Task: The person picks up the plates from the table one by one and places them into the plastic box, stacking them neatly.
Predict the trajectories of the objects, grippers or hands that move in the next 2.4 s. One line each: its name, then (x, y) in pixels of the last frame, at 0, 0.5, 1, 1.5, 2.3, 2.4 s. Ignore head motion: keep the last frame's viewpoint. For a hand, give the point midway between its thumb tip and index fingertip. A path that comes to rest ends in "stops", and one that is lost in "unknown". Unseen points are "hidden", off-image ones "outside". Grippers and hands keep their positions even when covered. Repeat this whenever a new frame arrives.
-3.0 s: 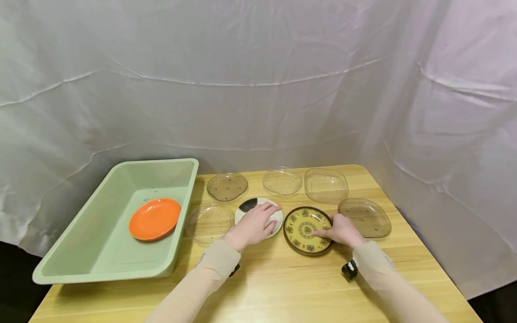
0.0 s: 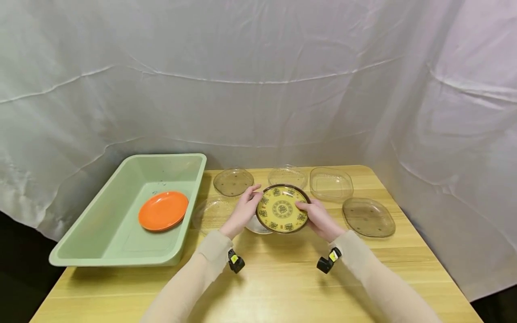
yellow patterned plate with brown rim: (283, 208) (275, 209) (276, 213) (274, 212) (260, 190) hidden
left hand: (263, 188) (262, 189) (264, 193) (263, 193) (246, 170) unknown
right hand: (295, 201) (287, 202) (287, 204) (288, 203) (292, 187) unknown

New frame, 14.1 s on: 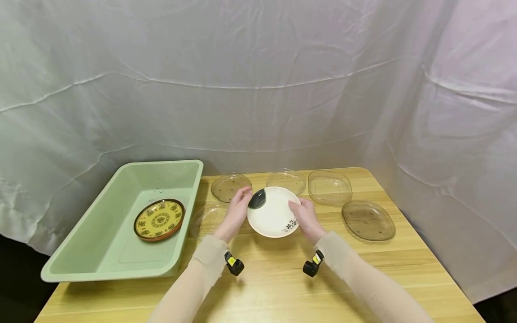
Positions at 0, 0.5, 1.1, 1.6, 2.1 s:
left hand: (253, 189) (258, 193) (259, 200) stops

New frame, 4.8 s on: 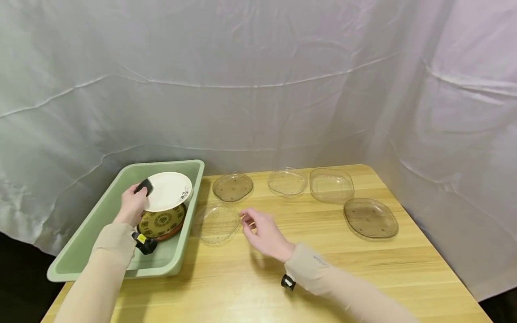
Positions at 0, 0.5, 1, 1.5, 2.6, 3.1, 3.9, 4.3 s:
white plate with black patch: (165, 192) (159, 201) (160, 209) hidden (162, 218) stops
left hand: (146, 185) (140, 196) (139, 204) unknown
right hand: (243, 221) (237, 227) (236, 230) (236, 232) (238, 234) (240, 233) (250, 230) (269, 220)

